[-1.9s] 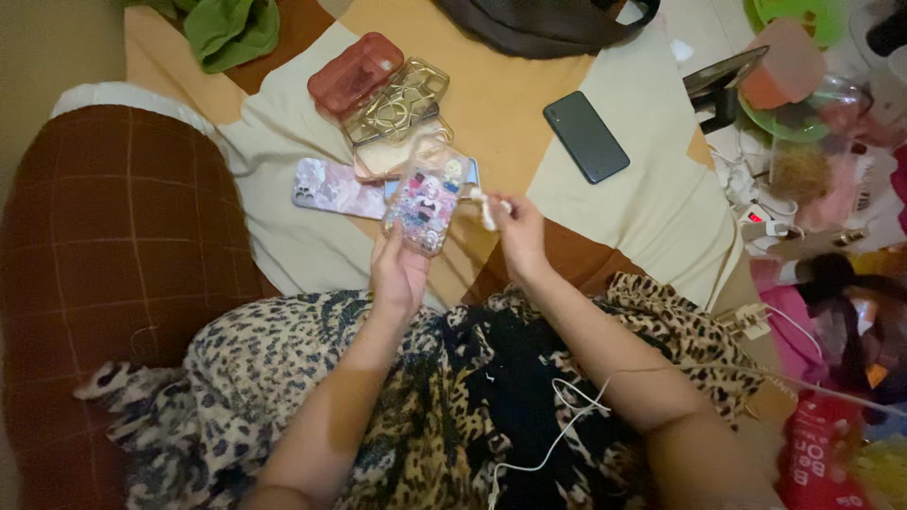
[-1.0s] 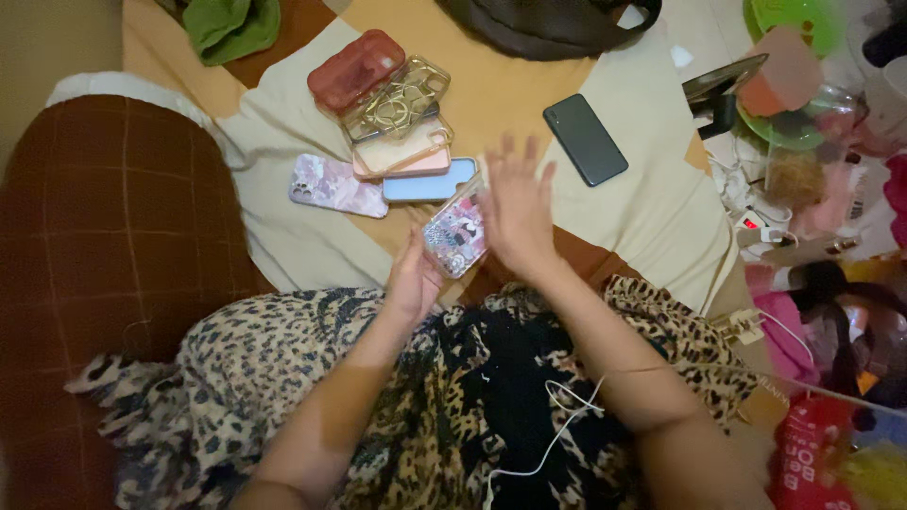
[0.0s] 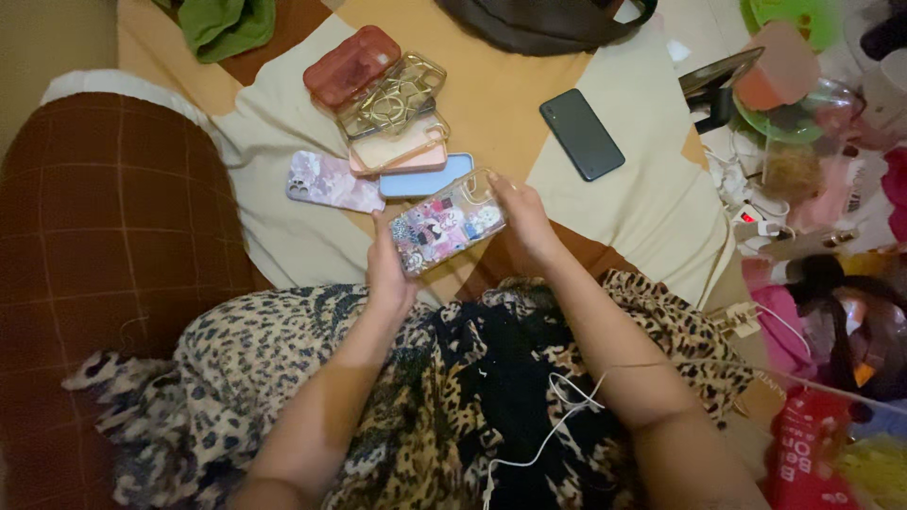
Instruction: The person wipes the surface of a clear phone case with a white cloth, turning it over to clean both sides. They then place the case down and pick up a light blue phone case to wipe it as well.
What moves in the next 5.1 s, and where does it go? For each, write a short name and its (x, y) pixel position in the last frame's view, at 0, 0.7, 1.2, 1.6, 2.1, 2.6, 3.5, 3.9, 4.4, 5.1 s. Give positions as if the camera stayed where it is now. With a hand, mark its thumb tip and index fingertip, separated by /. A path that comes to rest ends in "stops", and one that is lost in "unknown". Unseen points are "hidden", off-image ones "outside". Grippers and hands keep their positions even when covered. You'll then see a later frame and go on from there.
clear phone case with colorful stickers: (446, 224) (436, 215) (446, 229) (438, 220) (456, 233) (454, 226) (447, 229) (438, 219) (447, 225) (424, 206)
small white cloth: (462, 198) (432, 259) (473, 193) (430, 227) (471, 185) (445, 210) (490, 182) (423, 251) (418, 257) (425, 245)
left hand: (374, 214)/(409, 212) (397, 216)/(433, 208) (413, 223)/(449, 208) (405, 219)/(431, 206) (432, 226)/(458, 212) (422, 221)/(446, 208) (413, 218)/(454, 204) (400, 220)/(426, 197) (401, 216)/(444, 212) (391, 213)/(411, 182)
right hand: (495, 176)/(483, 189) (428, 265)/(426, 249) (472, 201)/(476, 190) (445, 236)/(434, 223) (472, 194)/(484, 183) (448, 222)/(451, 212) (487, 190)/(492, 172) (433, 269)/(422, 251) (436, 268)/(424, 255) (439, 258)/(436, 249)

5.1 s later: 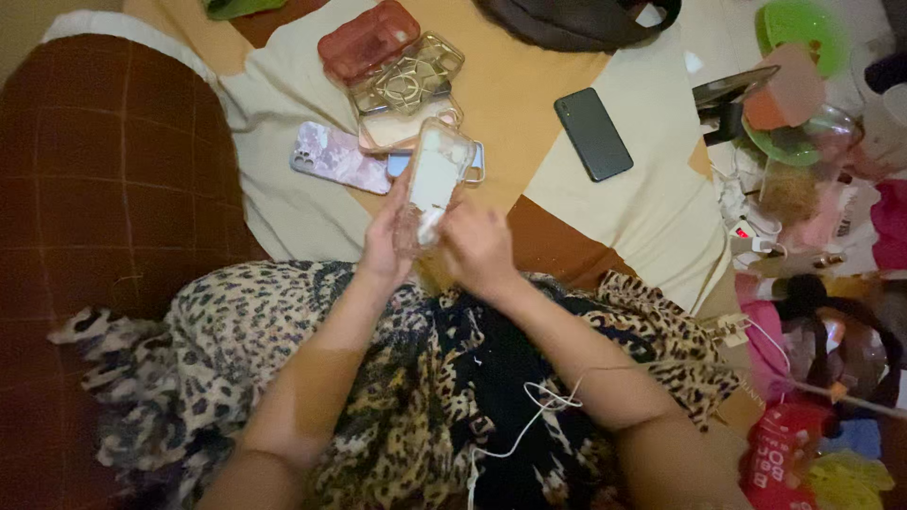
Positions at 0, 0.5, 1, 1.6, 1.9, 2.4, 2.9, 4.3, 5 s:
clear phone case with colorful stickers: (434, 187) (456, 214) (445, 197) (465, 227) (460, 215) (460, 223) (456, 211) (453, 225) (478, 224)
small white cloth: (431, 227) (471, 198) (428, 265) (492, 178) (439, 222) (480, 185) (416, 254) (470, 171) (536, 167)
left hand: (400, 190)/(422, 160) (448, 214)/(455, 181) (416, 198)/(431, 165) (435, 212)/(463, 193) (428, 214)/(456, 202) (451, 228)/(453, 182) (375, 201)/(442, 196) (424, 207)/(453, 188) (461, 226)/(457, 199)
right hand: (443, 242)/(442, 232) (476, 208)/(481, 203) (433, 259)/(434, 251) (497, 195)/(503, 182) (451, 237)/(452, 226) (483, 209)/(486, 194) (430, 265)/(426, 253) (475, 203)/(469, 182) (543, 168)/(542, 155)

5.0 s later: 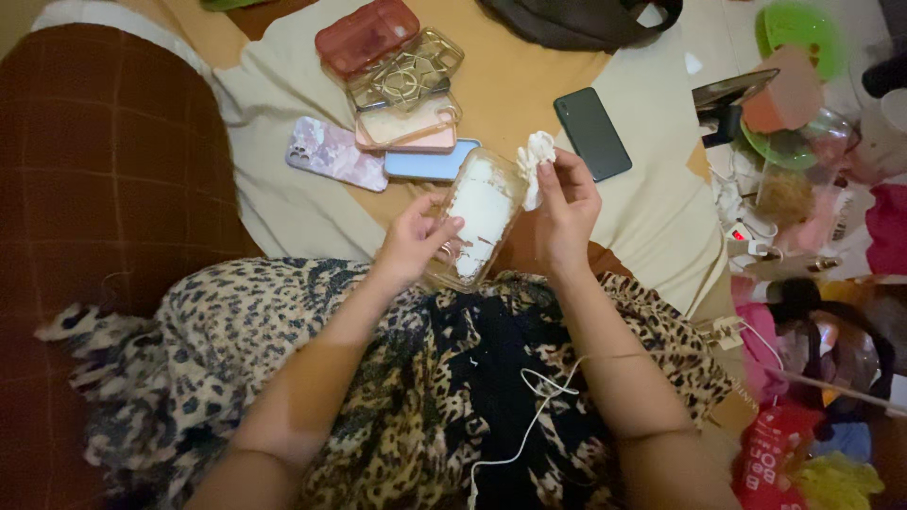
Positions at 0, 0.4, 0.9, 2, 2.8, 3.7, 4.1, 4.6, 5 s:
clear phone case with colorful stickers: (476, 221) (480, 225) (480, 223) (469, 226) (439, 175) (465, 200) (420, 165) (431, 200) (432, 207)
small white cloth: (536, 164) (524, 168) (524, 168) (472, 189) (443, 231) (490, 188) (450, 220) (414, 237) (422, 250)
left hand: (459, 223)/(456, 195) (461, 233)/(468, 226) (464, 227)/(463, 216) (449, 218)/(447, 211) (414, 189)/(406, 178) (433, 203)/(429, 192) (386, 177)/(391, 180) (435, 211)/(445, 226) (430, 205)/(454, 228)
right hand: (544, 166)/(543, 153) (533, 167)/(532, 161) (534, 167)/(535, 159) (463, 211)/(467, 201) (448, 246)/(448, 233) (487, 192)/(491, 179) (453, 225)/(453, 208) (426, 259)/(421, 236) (431, 247)/(431, 240)

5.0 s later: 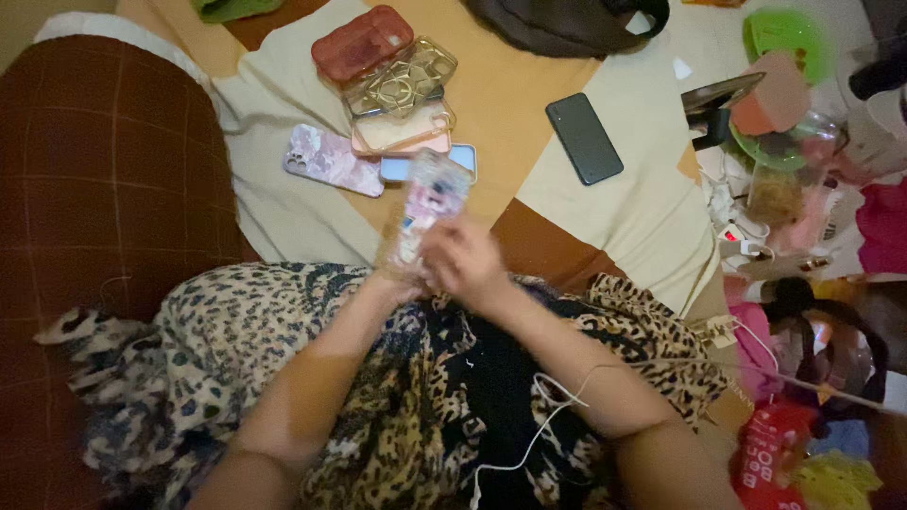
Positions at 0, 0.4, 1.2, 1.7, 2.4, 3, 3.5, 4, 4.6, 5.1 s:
clear phone case with colorful stickers: (427, 213) (445, 239) (472, 186) (457, 191) (504, 214) (462, 227) (444, 223) (468, 237) (467, 232) (495, 253)
small white cloth: (417, 255) (480, 178) (423, 224) (463, 200) (506, 173) (492, 189) (423, 240) (486, 182) (498, 176) (509, 195)
left hand: (424, 211)/(448, 233) (453, 255)/(463, 274) (430, 244)/(441, 196) (438, 248)/(442, 205) (473, 256)/(493, 228) (471, 243)/(470, 226) (446, 243)/(446, 237) (465, 259)/(478, 233) (472, 260)/(485, 232) (485, 297)/(510, 283)
right hand: (426, 252)/(425, 245) (481, 186)/(487, 176) (432, 234)/(429, 207) (449, 226)/(441, 193) (512, 175)/(498, 171) (495, 184)/(491, 199) (434, 240)/(425, 222) (492, 177)/(483, 173) (505, 166)/(490, 162) (511, 178)/(477, 179)

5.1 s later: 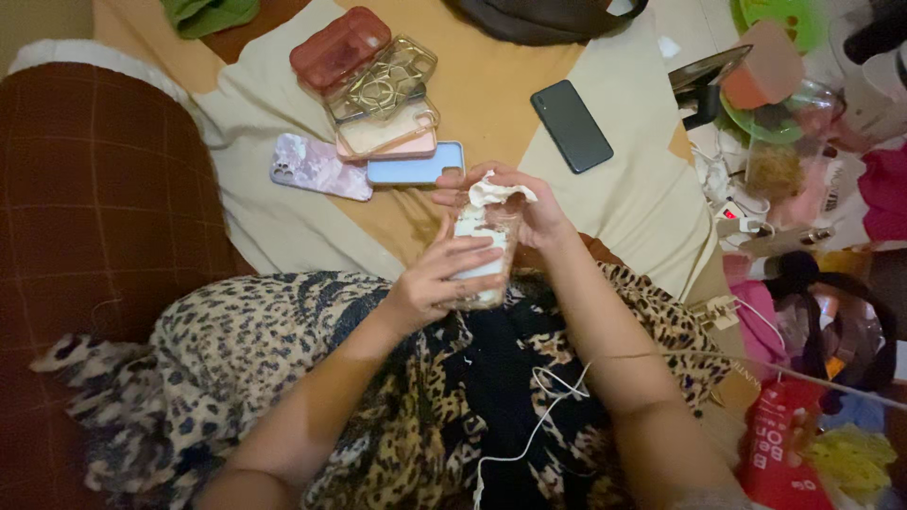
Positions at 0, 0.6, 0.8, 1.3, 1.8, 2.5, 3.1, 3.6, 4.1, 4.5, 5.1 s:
clear phone case with colorful stickers: (485, 251) (498, 257) (467, 225) (424, 213) (426, 206) (415, 204) (405, 200) (405, 199) (428, 210) (436, 225) (446, 214)
small white cloth: (496, 191) (503, 177) (463, 178) (450, 220) (457, 168) (443, 197) (430, 223) (448, 195) (457, 158) (405, 198) (414, 232)
left hand: (477, 295)/(500, 280) (477, 288)/(512, 276) (464, 261)/(484, 230) (383, 210)/(415, 198) (369, 207)/(417, 189) (354, 204)/(401, 188) (341, 204)/(391, 176) (333, 204)/(383, 174) (383, 216)/(407, 199) (402, 228)/(424, 215) (445, 258)/(444, 246)
right hand: (497, 175)/(463, 178) (504, 163)/(474, 155) (471, 181)/(455, 164) (452, 205)/(442, 170) (455, 181)/(461, 140) (434, 216)/(440, 169) (422, 226)/(426, 168) (439, 209)/(452, 149) (444, 191)/(452, 146) (413, 230)/(404, 182) (422, 227)/(411, 211)

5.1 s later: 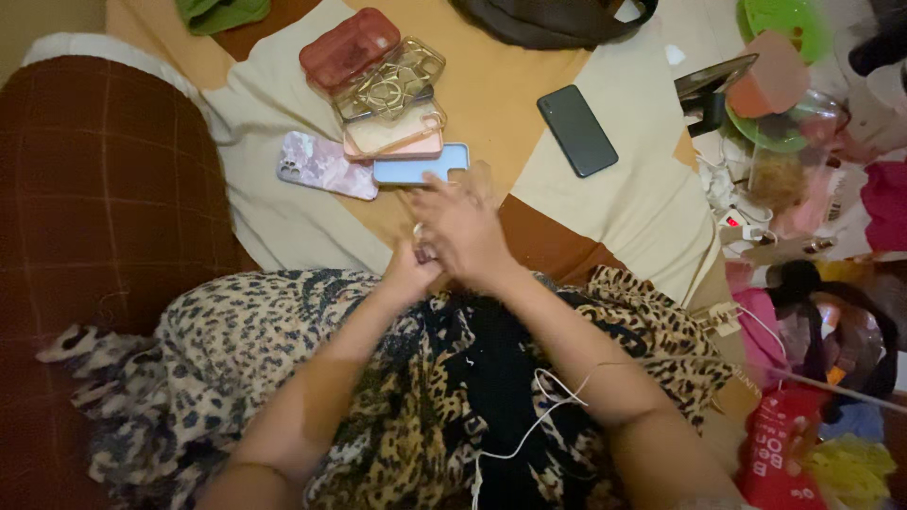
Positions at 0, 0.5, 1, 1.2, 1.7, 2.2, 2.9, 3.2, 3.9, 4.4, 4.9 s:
clear phone case with colorful stickers: (451, 215) (449, 212) (479, 222) (483, 222) (481, 215) (476, 204) (407, 229) (418, 232) (416, 235) (433, 253) (432, 257)
small white cloth: (419, 232) (432, 258) (496, 175) (500, 182) hidden hidden (458, 231) (445, 238) (400, 244) (421, 227) (430, 206)
left hand: (448, 259)/(447, 246) (446, 260)/(451, 240) (458, 270)/(470, 233) (467, 263)/(472, 230) (472, 251)/(461, 208) (465, 232)/(409, 183) (355, 191)/(418, 179) (370, 194)/(412, 172) (371, 194)/(409, 169) (407, 204)/(436, 183) (405, 206)/(441, 203)
right hand: (428, 228)/(417, 211) (434, 230)/(418, 221) (509, 161)/(488, 169) (526, 156)/(485, 173) (534, 154)/(510, 157) (550, 156)/(526, 165) (440, 214)/(431, 200) (460, 231)/(428, 219) (402, 262)/(405, 247) (428, 240)/(431, 225) (438, 224)/(442, 222)

